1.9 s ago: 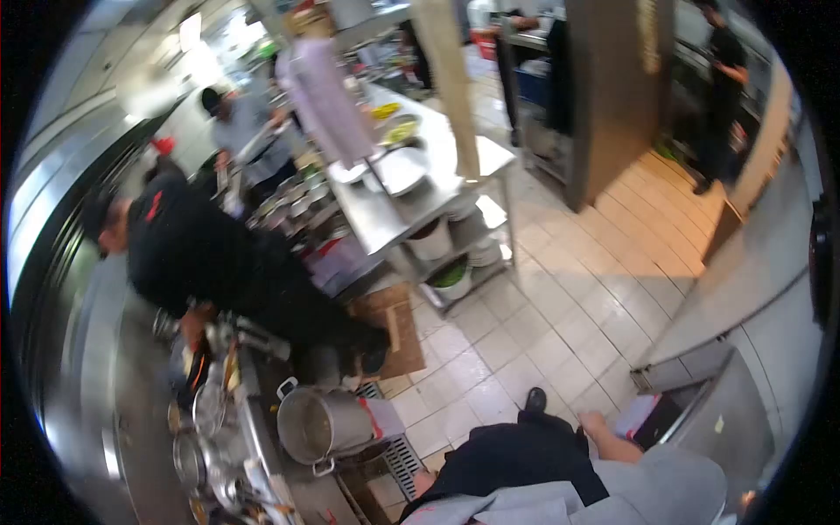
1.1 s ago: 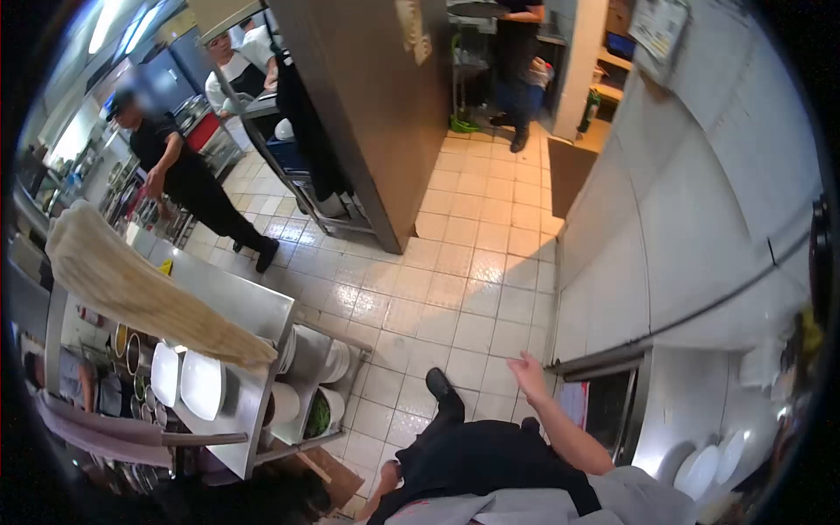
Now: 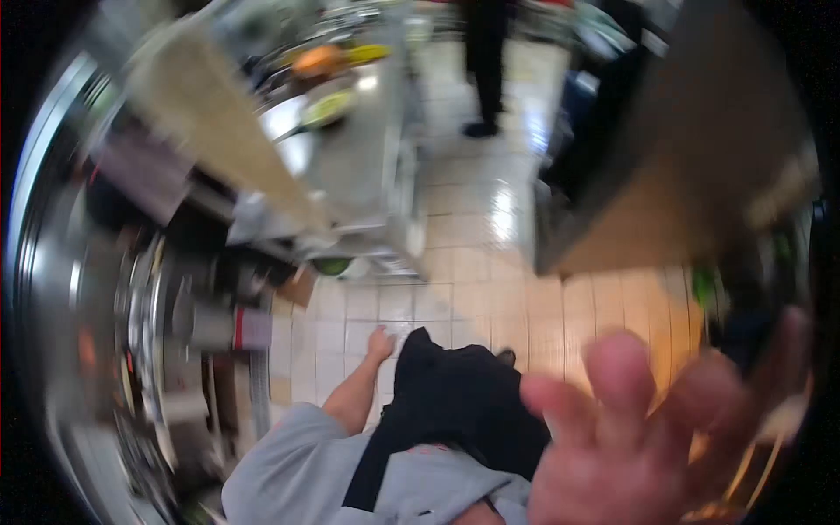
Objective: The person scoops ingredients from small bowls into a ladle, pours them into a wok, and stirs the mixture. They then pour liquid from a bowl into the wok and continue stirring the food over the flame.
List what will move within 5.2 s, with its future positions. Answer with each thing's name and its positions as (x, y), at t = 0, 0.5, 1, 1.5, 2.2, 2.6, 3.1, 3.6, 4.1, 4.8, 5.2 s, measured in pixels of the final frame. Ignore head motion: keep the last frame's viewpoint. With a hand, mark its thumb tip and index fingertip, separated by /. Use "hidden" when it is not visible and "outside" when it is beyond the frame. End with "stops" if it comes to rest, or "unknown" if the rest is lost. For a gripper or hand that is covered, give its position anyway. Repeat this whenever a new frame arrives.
smartphone: hidden hidden hidden hidden (399, 494) (342, 501) (267, 512) (269, 513) (265, 516) (252, 510) (245, 506)
left hand: (394, 336)/(384, 328) (446, 464)/(436, 466) (460, 473)/(460, 473) (407, 500)/(400, 499) (413, 502)/(407, 502) (357, 500)/(352, 501) (273, 509)/(258, 515) (267, 510)/(257, 519) (262, 511)/(256, 517) (252, 508)/(238, 510) (248, 503)/(233, 505)
right hand: (694, 521)/(736, 269) (504, 368)/(496, 356) (485, 372)/(490, 370) (440, 380)/(448, 373) (385, 417)/(402, 421) (323, 434)/(349, 435) (291, 455)/(320, 453) (337, 481)/(341, 465) (321, 475)/(337, 472) (301, 444)/(317, 456) (281, 424)/(295, 440)

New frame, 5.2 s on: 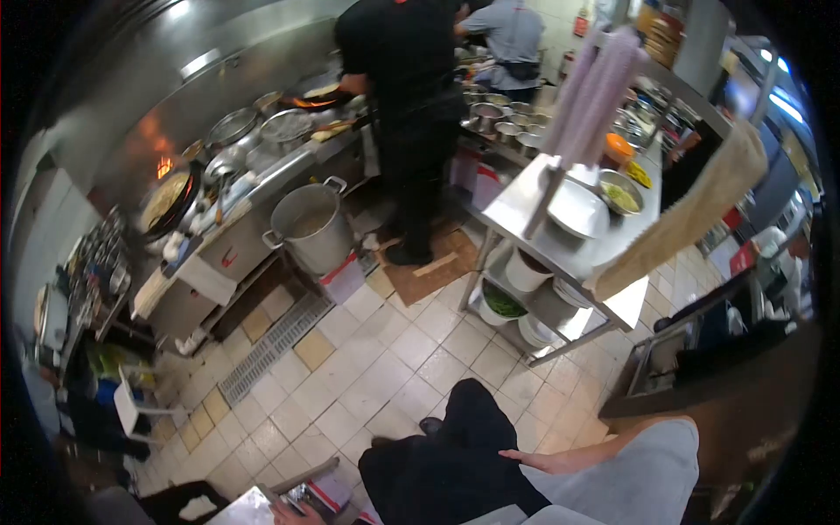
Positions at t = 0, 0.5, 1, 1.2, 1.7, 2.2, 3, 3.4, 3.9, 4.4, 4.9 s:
long steel ladle with wooden handle: (220, 197) (220, 197) (220, 197) (220, 197) (220, 197) (220, 197) (220, 197) (218, 193) (176, 178) (163, 182) (161, 188)
smartphone: (294, 507) (271, 497) (277, 497) (272, 494) (229, 447) (221, 434) (211, 420) hidden hidden hidden hidden
left hand: (301, 504)/(273, 496) (299, 504)/(273, 502) (293, 502)/(267, 497) (290, 500)/(263, 496) (258, 452)/(230, 450) (288, 452)/(283, 449) (213, 415)/(214, 418) (235, 413)/(236, 416) (230, 399)/(230, 403) (248, 405)/(249, 410) (237, 393)/(239, 398)

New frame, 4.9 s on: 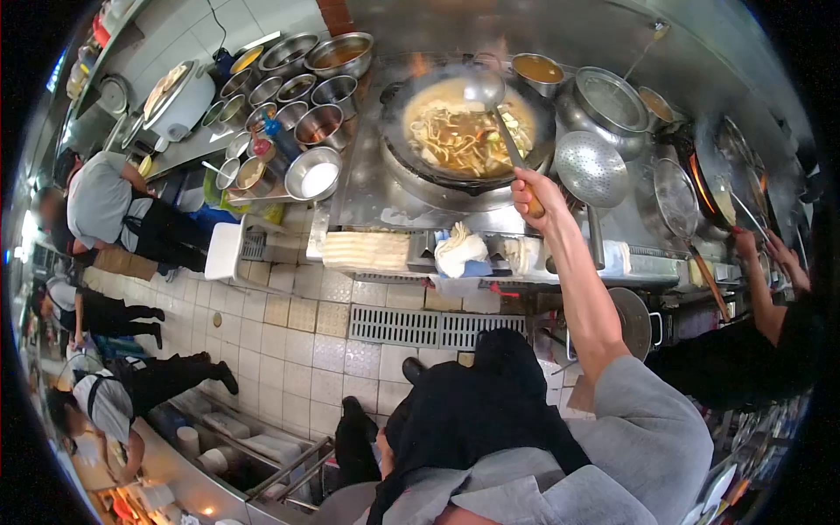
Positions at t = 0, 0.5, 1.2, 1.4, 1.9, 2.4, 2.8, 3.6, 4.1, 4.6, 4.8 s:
long steel ladle with wooden handle: (508, 139) (468, 155) (464, 174) (509, 157) (514, 150) (488, 147) (482, 167) (521, 172) (520, 166) (504, 149) (501, 155)
left hand: (397, 435)/(392, 432) (402, 444)/(397, 442) (385, 426)/(382, 423) (387, 433)/(386, 431) (386, 429)/(384, 427) (390, 436)/(387, 435) (390, 435)/(387, 431) (392, 428)/(388, 426) (403, 420)/(399, 417) (409, 422)/(407, 419) (396, 422)/(396, 417)
right hand: (518, 170)/(520, 173) (489, 187)/(487, 191) (500, 240)/(492, 223) (521, 203)/(528, 204) (529, 186)/(534, 191) (506, 174)/(515, 184) (514, 209)/(518, 212) (534, 231)/(541, 227) (537, 205)/(540, 204) (527, 182)/(530, 182) (532, 192)/(533, 191)

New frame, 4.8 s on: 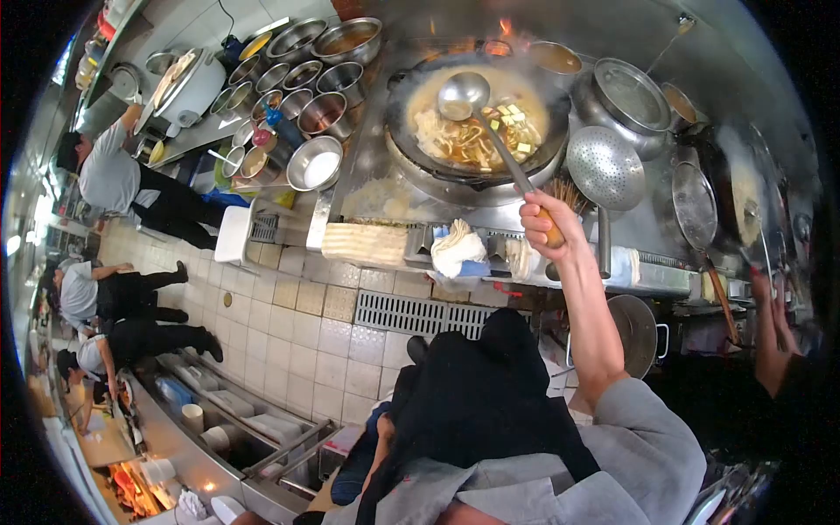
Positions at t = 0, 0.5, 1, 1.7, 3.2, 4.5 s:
long steel ladle with wooden handle: (503, 151) (496, 181) (439, 180) (389, 188) (420, 180) (507, 189)
left hand: (390, 413)/(391, 408) (373, 394)/(370, 387) (357, 390)/(356, 385) (350, 380)/(350, 374) (370, 388)/(366, 386) (370, 391)/(366, 389)
right hand: (530, 196)/(533, 194) (516, 232)/(521, 230) (462, 228)/(471, 230) (423, 275)/(426, 250) (462, 264)/(455, 233) (524, 256)/(532, 248)

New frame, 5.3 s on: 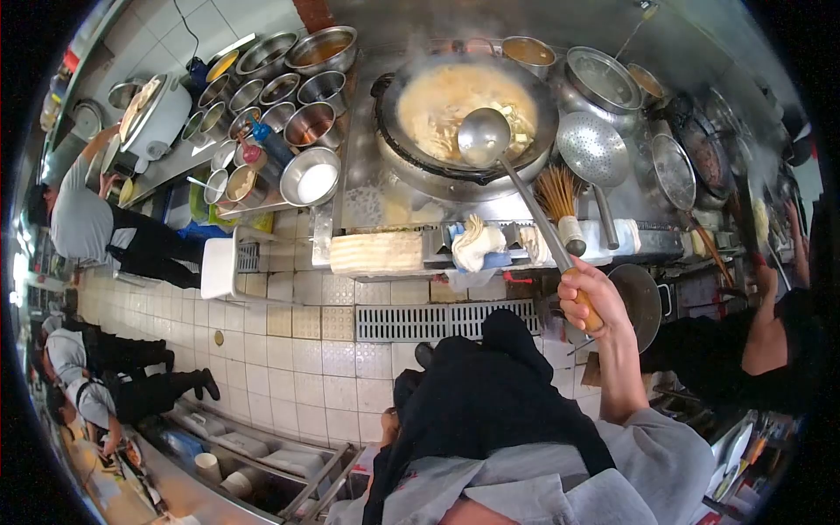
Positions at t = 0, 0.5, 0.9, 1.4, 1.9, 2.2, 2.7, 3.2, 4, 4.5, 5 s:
long steel ladle with wooden handle: (532, 209) (517, 200) (503, 169) (488, 173) (469, 185) (504, 180) (518, 176) (523, 154) (493, 164) (476, 188) (509, 201)
right hand: (567, 276)/(562, 256) (549, 250)/(552, 252) (529, 217)/(536, 217) (518, 218)/(522, 216) (523, 260)/(510, 236) (532, 247)/(529, 233) (544, 224)/(545, 225) (542, 195)/(549, 200) (523, 205)/(523, 202) (531, 267)/(516, 236) (541, 265)/(532, 246)

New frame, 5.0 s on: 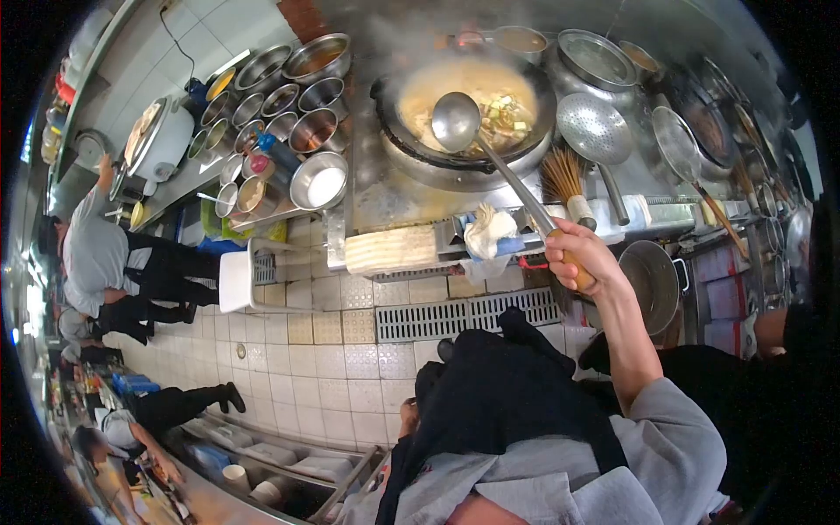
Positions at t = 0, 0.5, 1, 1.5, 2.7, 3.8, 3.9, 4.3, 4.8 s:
long steel ladle with wooden handle: (513, 181) (503, 171) (495, 170) (555, 167) (520, 165) (493, 175) (511, 176) (540, 166) (519, 166)
right hand: (551, 240)/(541, 224) (534, 214)/(537, 210) (545, 241)/(529, 214) (580, 228)/(579, 211) (548, 208)/(553, 203) (547, 244)/(532, 219) (555, 248)/(543, 220) (564, 223)/(559, 209) (551, 212)/(555, 208)

